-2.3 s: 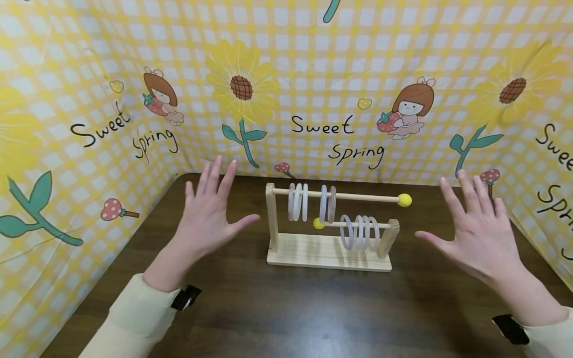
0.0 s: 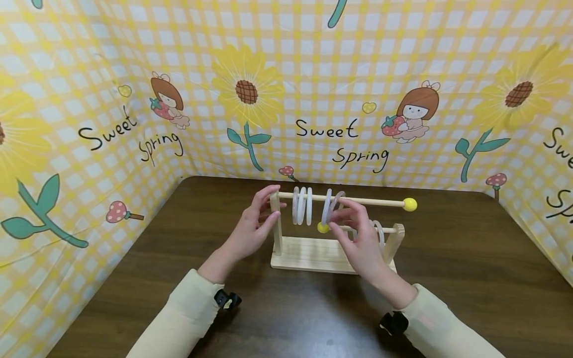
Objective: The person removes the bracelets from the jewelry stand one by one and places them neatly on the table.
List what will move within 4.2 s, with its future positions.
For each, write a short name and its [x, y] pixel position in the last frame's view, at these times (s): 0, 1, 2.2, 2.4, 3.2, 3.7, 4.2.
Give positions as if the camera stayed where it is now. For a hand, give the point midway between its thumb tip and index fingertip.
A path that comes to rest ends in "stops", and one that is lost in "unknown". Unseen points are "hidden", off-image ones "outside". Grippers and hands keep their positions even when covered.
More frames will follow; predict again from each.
brownish-gray translucent bangle: [338, 208] [338, 208] [363, 209] [368, 210] [387, 213] [392, 213] [399, 213]
right hand: [324, 212] [326, 212] [361, 214] [367, 215] [390, 217] [398, 216] [406, 214]

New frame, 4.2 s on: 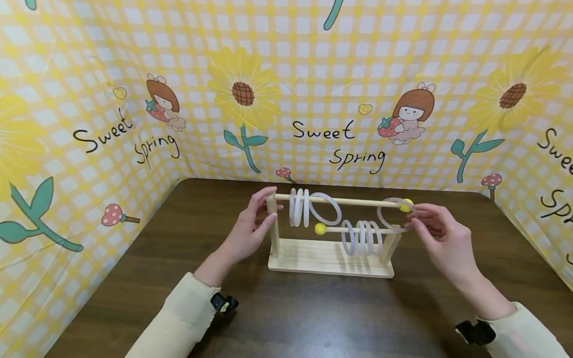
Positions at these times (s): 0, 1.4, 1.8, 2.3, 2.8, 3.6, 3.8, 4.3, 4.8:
brownish-gray translucent bangle: [396, 214] [438, 203] [438, 208] [429, 217] [419, 222] [411, 223] stops
right hand: [402, 215] [443, 201] [443, 206] [431, 212] [417, 214] [409, 216] [409, 217] [406, 219] [404, 220]

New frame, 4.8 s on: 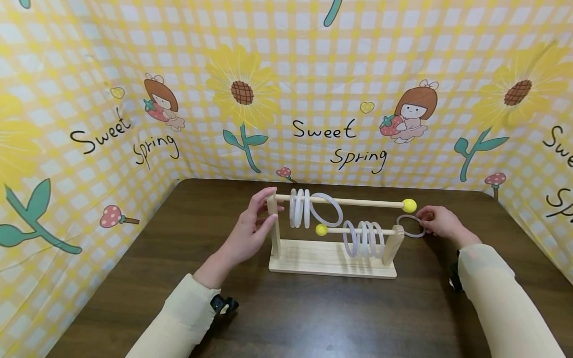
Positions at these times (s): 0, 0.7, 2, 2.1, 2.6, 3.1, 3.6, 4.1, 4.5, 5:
lavender bangle: [326, 210] [326, 210] [326, 210] [326, 210] [326, 210] [326, 211] [329, 211] [343, 213] [351, 213] [366, 214]
right hand: [406, 220] [418, 208] [390, 208] [379, 210] [345, 220] [328, 218] [328, 217] [342, 216] [350, 216] [367, 216]

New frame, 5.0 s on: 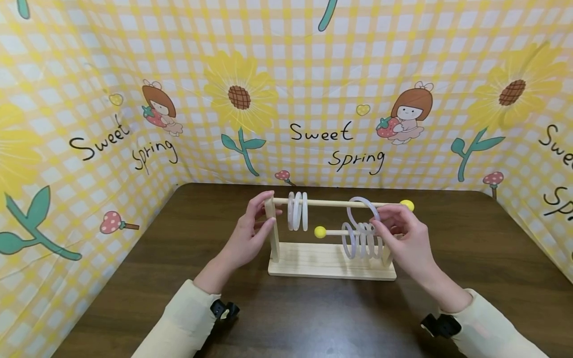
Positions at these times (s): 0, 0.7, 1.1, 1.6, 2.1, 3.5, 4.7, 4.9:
lavender bangle: [364, 216] [382, 218] [389, 218] [400, 215] [416, 208] [452, 214] [444, 219] [445, 221]
right hand: [364, 218] [384, 219] [392, 219] [404, 213] [422, 207] [454, 208] [443, 211] [444, 212]

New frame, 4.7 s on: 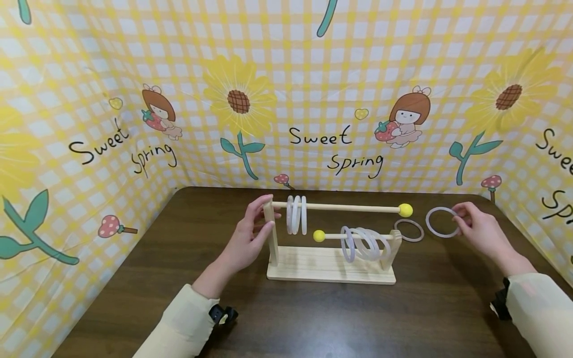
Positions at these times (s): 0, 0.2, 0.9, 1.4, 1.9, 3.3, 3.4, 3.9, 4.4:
lavender bangle: [443, 222] [443, 224] [438, 230] stops
right hand: [442, 214] [442, 215] [439, 227] [437, 228] [439, 226] [411, 220] [402, 222] [349, 237] [313, 237]

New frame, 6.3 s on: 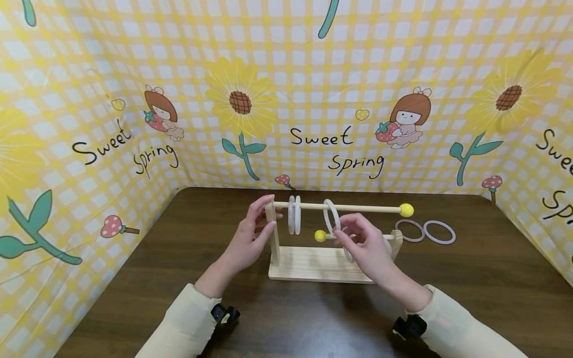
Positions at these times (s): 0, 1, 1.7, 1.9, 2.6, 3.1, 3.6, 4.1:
white bangle: [332, 218] [371, 219] [391, 219] [394, 219] [406, 216] [426, 201] [448, 201] [460, 208]
right hand: [325, 228] [368, 225] [390, 226] [395, 226] [411, 216] [432, 202] [453, 199] [465, 202]

